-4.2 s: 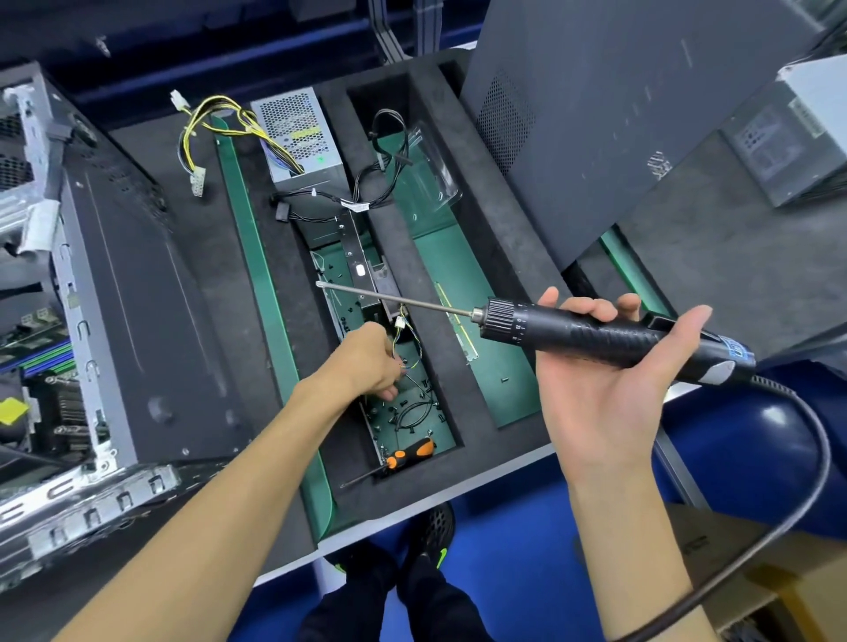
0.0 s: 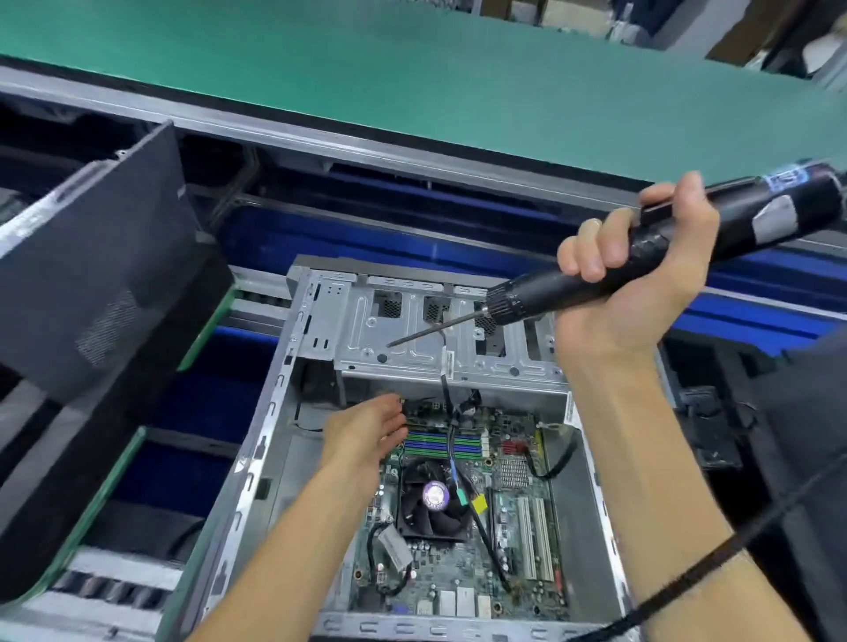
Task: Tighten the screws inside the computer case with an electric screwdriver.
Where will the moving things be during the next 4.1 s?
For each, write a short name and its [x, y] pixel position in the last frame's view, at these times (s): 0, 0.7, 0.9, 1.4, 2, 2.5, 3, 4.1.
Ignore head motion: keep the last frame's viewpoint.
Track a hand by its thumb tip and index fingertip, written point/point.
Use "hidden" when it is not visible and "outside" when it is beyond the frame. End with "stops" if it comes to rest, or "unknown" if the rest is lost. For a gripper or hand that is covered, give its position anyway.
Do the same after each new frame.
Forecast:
black electric screwdriver: [642, 252] [503, 228] [503, 227] [520, 224] [514, 221] [478, 235] [398, 257] [386, 276]
left hand: [398, 408]/[401, 400] [368, 382]/[375, 376] [366, 376]/[374, 373] [369, 369]/[380, 367] [371, 366]/[385, 368] [361, 440]/[370, 412] [359, 471]/[367, 440] [355, 474]/[365, 444]
right hand: [650, 189]/[622, 209] [474, 178]/[470, 202] [474, 176]/[470, 198] [495, 173]/[486, 197] [488, 174]/[480, 197] [439, 194]/[439, 218] [345, 241]/[357, 264] [337, 262]/[345, 281]

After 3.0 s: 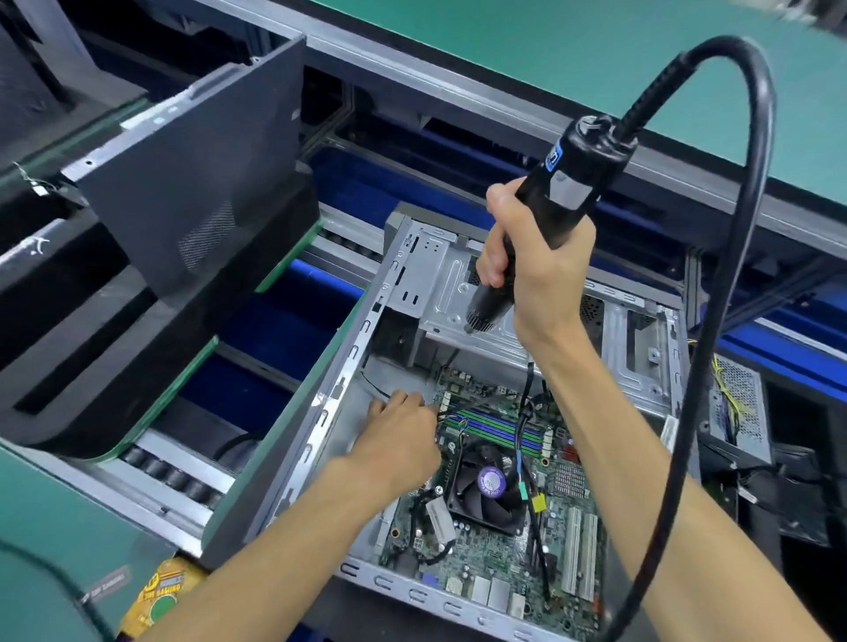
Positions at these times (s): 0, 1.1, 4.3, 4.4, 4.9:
black electric screwdriver: [543, 222] [521, 240] hidden hidden hidden
left hand: [417, 435]/[428, 407] [412, 437]/[425, 410] [531, 416]/[494, 394] [563, 418]/[524, 428] outside
right hand: [486, 192]/[494, 220] [468, 214]/[474, 237] unknown

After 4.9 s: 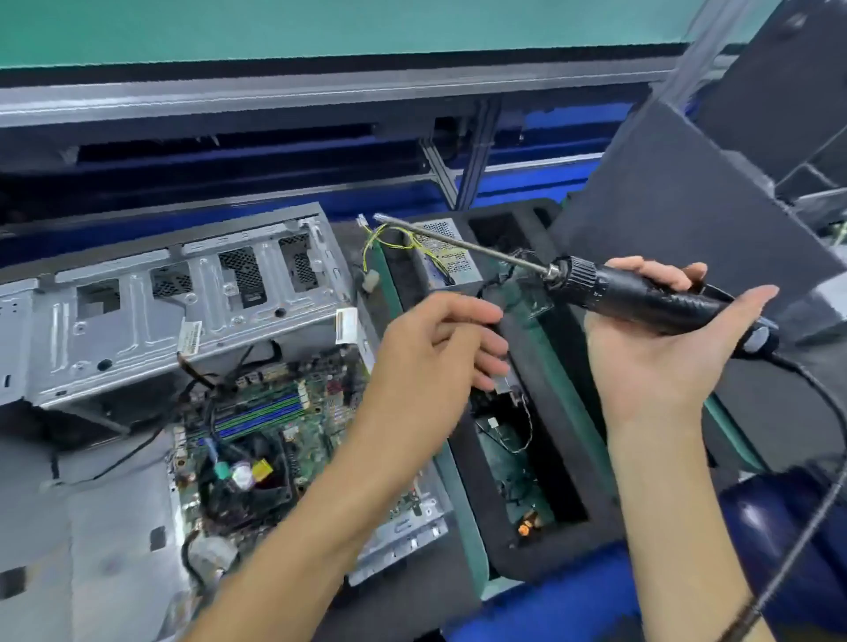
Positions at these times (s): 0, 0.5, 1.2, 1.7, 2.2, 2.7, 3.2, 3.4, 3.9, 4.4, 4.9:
black electric screwdriver: hidden [733, 422] [749, 490] [756, 478] [704, 424] [684, 411] [705, 407] [712, 404] [720, 395] [706, 382] [677, 369]
left hand: [457, 335]/[494, 325] [542, 456]/[574, 446] [533, 505]/[535, 487] [523, 463]/[530, 453] [488, 443]/[489, 439] [485, 440]/[490, 433] [501, 418]/[517, 414] [524, 409]/[532, 414] [501, 447]/[518, 453] [527, 378]/[516, 360] [522, 370]/[515, 366]

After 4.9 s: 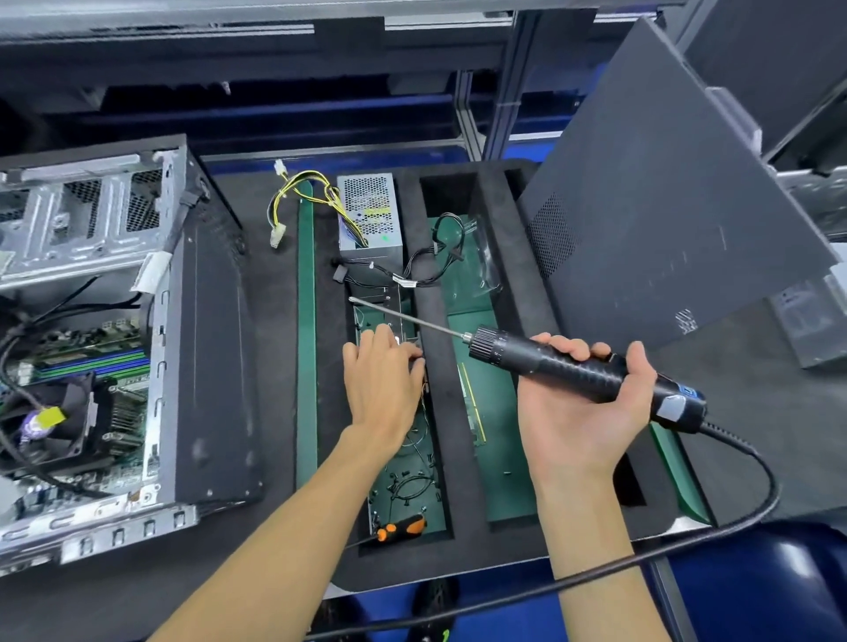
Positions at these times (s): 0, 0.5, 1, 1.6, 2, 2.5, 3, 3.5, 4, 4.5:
black electric screwdriver: [566, 372] [548, 345] [420, 311] [149, 304] [131, 278] [140, 264] [132, 259] [78, 208] outside outside
left hand: [420, 352]/[417, 347] [376, 298]/[382, 295] [91, 248]/[91, 243] outside outside outside outside outside outside [104, 386]/[169, 321]
right hand: [624, 340]/[597, 356] [613, 308]/[584, 326] [505, 249]/[467, 276] [183, 194]/[156, 231] [157, 163]/[132, 204] [177, 160]/[139, 198] [184, 179]/[120, 213] [86, 87]/[54, 119] outside outside

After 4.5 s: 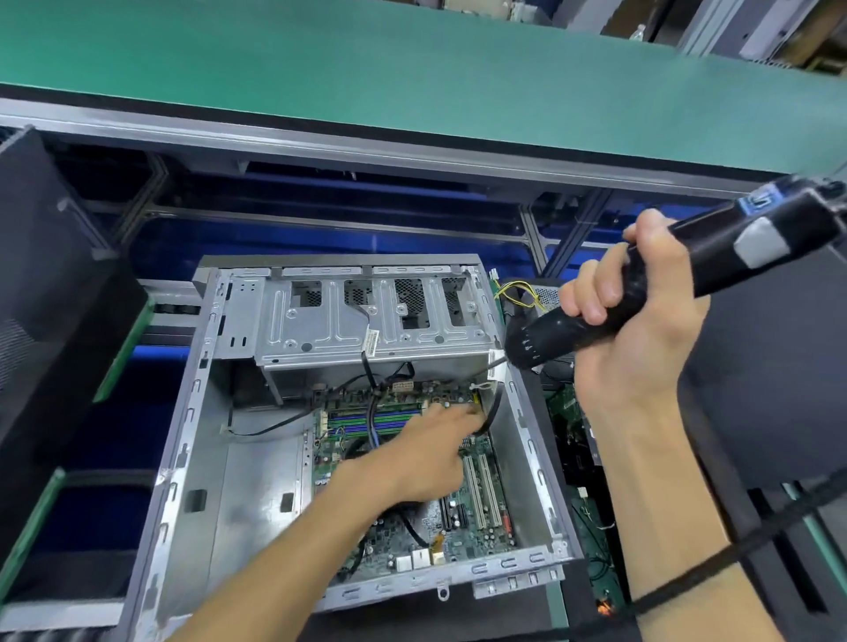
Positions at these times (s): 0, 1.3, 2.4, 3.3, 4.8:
black electric screwdriver: [648, 281] [531, 301] [495, 309] [497, 306] [531, 320]
black SATA cable with white label: [494, 408] [494, 456] [492, 456] [493, 462] [488, 438]
left hand: [446, 450]/[484, 402] [440, 485]/[491, 449] [444, 487]/[486, 456] [447, 490]/[483, 457] [403, 422]/[458, 400]
right hand: [634, 221]/[628, 249] [484, 281]/[492, 300] [447, 296]/[455, 309] [450, 295]/[457, 308] [481, 290]/[498, 252]

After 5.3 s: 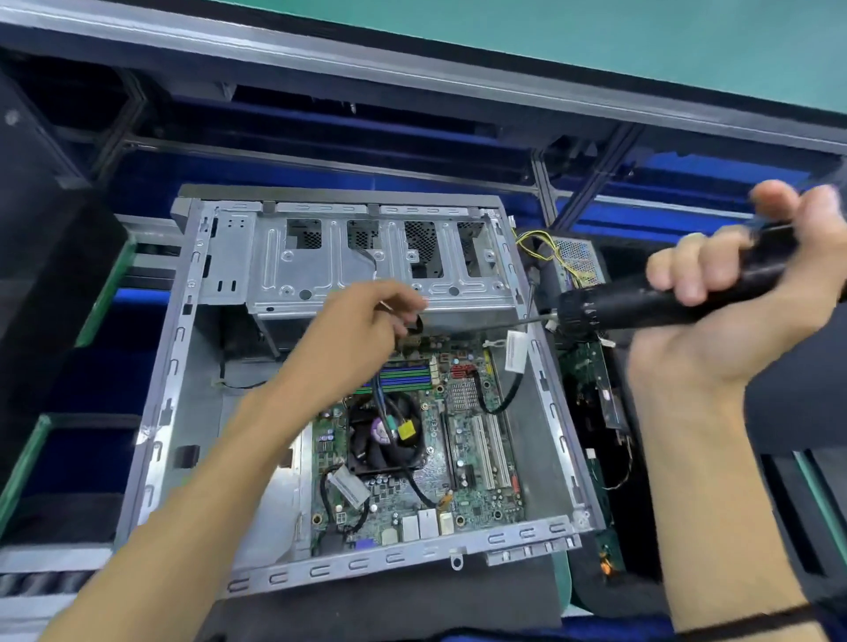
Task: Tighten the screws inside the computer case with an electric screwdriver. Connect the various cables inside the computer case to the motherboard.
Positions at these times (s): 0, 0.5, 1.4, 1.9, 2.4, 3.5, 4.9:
black electric screwdriver: [616, 298] [635, 314] [641, 340] [686, 440] outside outside outside
left hand: [371, 316]/[420, 311] [327, 344]/[358, 335] [317, 341]/[339, 361] [342, 361]/[364, 406] [569, 562]/[572, 547] outside outside

